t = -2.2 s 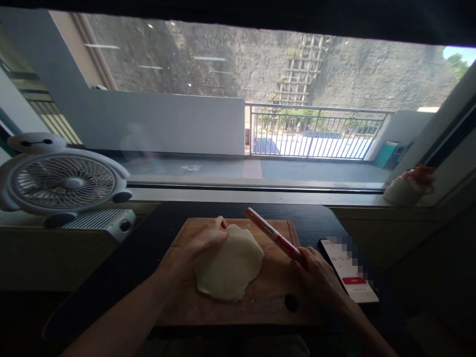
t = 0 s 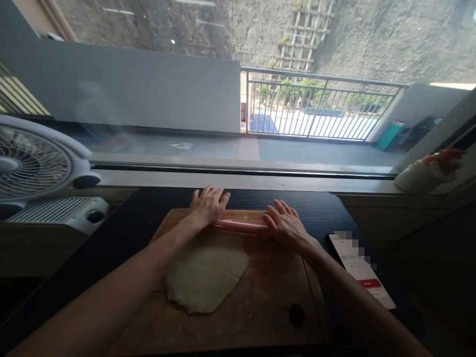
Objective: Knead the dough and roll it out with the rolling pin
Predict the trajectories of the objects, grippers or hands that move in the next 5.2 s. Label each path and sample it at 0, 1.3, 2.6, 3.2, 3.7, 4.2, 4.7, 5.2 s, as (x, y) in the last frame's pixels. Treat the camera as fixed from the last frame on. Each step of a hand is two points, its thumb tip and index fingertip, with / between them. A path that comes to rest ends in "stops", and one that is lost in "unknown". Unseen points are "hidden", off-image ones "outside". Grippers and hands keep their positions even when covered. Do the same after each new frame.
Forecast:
flattened pale dough: (206, 271) (206, 271) (220, 260) (210, 263) (209, 263) (213, 263) (208, 265) (208, 273)
rolling pin with red label: (242, 227) (239, 227) (269, 250) (277, 243) (276, 238) (272, 240) (268, 243) (263, 248)
left hand: (229, 197)/(226, 193) (227, 215)/(226, 206) (204, 234)/(205, 229) (188, 263)/(185, 242) (187, 266)/(187, 243) (195, 239)/(188, 222) (191, 247)/(190, 226) (190, 246)/(189, 226)
right hand: (266, 218)/(269, 210) (250, 224)/(256, 210) (291, 264)/(288, 259) (224, 213)/(227, 207) (223, 202)/(230, 195) (216, 210)/(221, 200) (212, 212)/(216, 202) (205, 214)/(210, 204)

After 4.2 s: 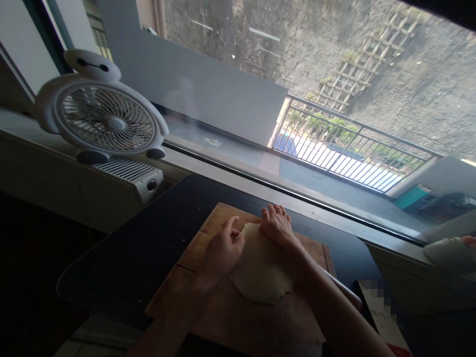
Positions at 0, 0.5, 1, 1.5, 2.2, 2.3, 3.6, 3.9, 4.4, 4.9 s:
flattened pale dough: (261, 266) (260, 267) (260, 274) (260, 277) (260, 267) (261, 266) (253, 288) (258, 282) stops
rolling pin with red label: (311, 264) (307, 265) (303, 269) (298, 266) (310, 256) (310, 257) (303, 279) (307, 261) (305, 259) (303, 250)
left hand: (244, 237)/(238, 220) (242, 244)/(243, 224) (241, 243)/(242, 223) (241, 243)/(242, 224) (243, 232)/(240, 213) (249, 228)/(245, 210) (238, 246)/(235, 232) stops
right hand: (262, 217)/(265, 209) (259, 217)/(260, 209) (254, 217)/(255, 209) (249, 217)/(250, 208) (271, 212)/(274, 213) (273, 215)/(276, 219) (259, 240)/(256, 226) (274, 213)/(275, 205) (269, 214)/(270, 205) (275, 204)/(271, 204)

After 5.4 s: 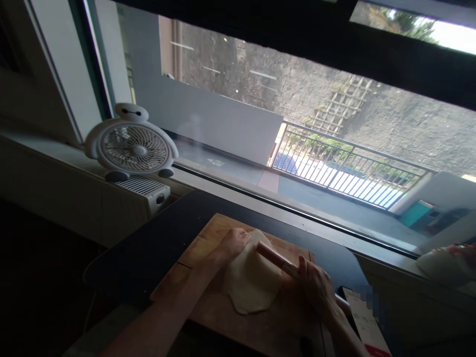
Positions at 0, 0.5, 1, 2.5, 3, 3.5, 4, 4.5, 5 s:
rolling pin with red label: (297, 273) (264, 258) (272, 266) (268, 272) (275, 275) (286, 277) (263, 274) (272, 278) (263, 276)
left hand: (250, 236)/(247, 243) (255, 243)/(254, 235) (266, 227)/(265, 220) (275, 234)/(273, 223) (299, 241)/(295, 231) (257, 238)/(254, 230) (231, 232)/(229, 238) (287, 237)/(279, 228) (274, 239)/(269, 229)
right hand: (305, 262)/(302, 275) (273, 252)/(271, 260) (298, 306)/(293, 283) (277, 318)/(268, 308) (280, 323)/(273, 301) (294, 329)/(281, 310) (279, 329)/(264, 313) (283, 333)/(270, 304) (274, 332)/(263, 309)

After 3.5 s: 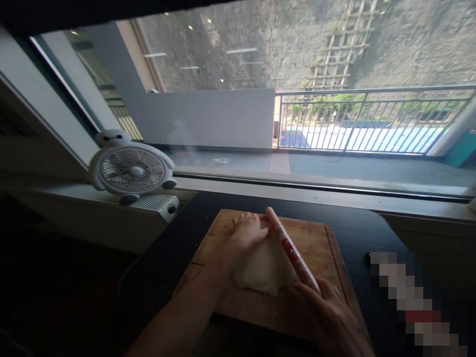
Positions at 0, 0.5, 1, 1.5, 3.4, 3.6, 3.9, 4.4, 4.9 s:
flattened pale dough: (262, 261) (257, 265) (261, 263) (261, 263) hidden (261, 268) (252, 265) (259, 258) (259, 258)
rolling pin with red label: (295, 257) (269, 258) (283, 260) (272, 259) (300, 259) (303, 261) (278, 253) (281, 259) (267, 263)
left hand: (261, 224)/(257, 217) (232, 225)/(233, 230) (292, 215)/(284, 208) (280, 220)/(274, 212) unknown
right hand: (309, 306)/(293, 289) (293, 308)/(275, 296) (299, 311)/(281, 286) (289, 312)/(273, 292) (318, 313)/(303, 292) (321, 313)/(307, 289) (302, 309)/(286, 287) (295, 315)/(283, 281) (277, 315)/(267, 298)

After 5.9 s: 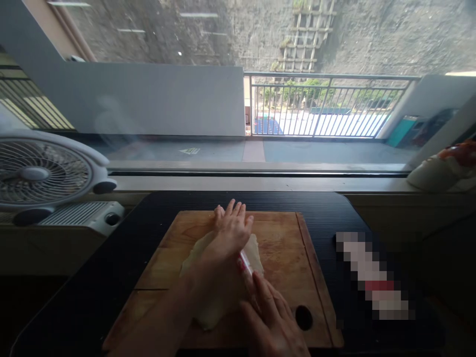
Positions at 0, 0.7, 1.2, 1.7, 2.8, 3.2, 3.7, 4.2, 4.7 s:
rolling pin with red label: (243, 263) (232, 264) (260, 258) (270, 272) (243, 256) (225, 263) (218, 265) (239, 260) (232, 262)
left hand: (250, 217)/(245, 207) (238, 224)/(235, 213) (284, 209)/(284, 202) (236, 231)/(230, 229) unknown
right hand: (255, 314)/(242, 303) (245, 317)/(230, 293) (274, 305)/(272, 274) (289, 313)/(286, 280) (261, 305)/(256, 276) (243, 316)/(238, 279) (236, 323)/(228, 282) (258, 311)/(251, 277) (250, 316)/(244, 282)

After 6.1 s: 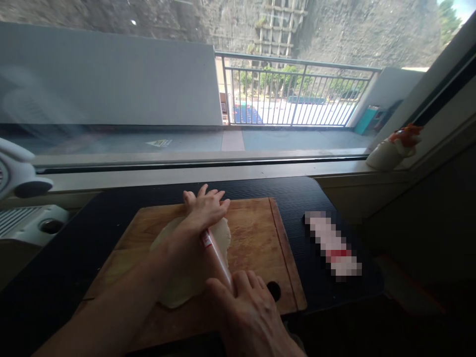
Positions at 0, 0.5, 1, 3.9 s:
rolling pin with red label: (210, 249) (201, 258) (230, 240) (199, 252)
left hand: (229, 200)/(226, 194) (207, 211)/(209, 205) (195, 212)/(192, 214) (202, 210)/(197, 202)
right hand: (229, 308)/(214, 292) (219, 316)/(205, 312) (248, 278)/(246, 248) (228, 304)/(219, 278)

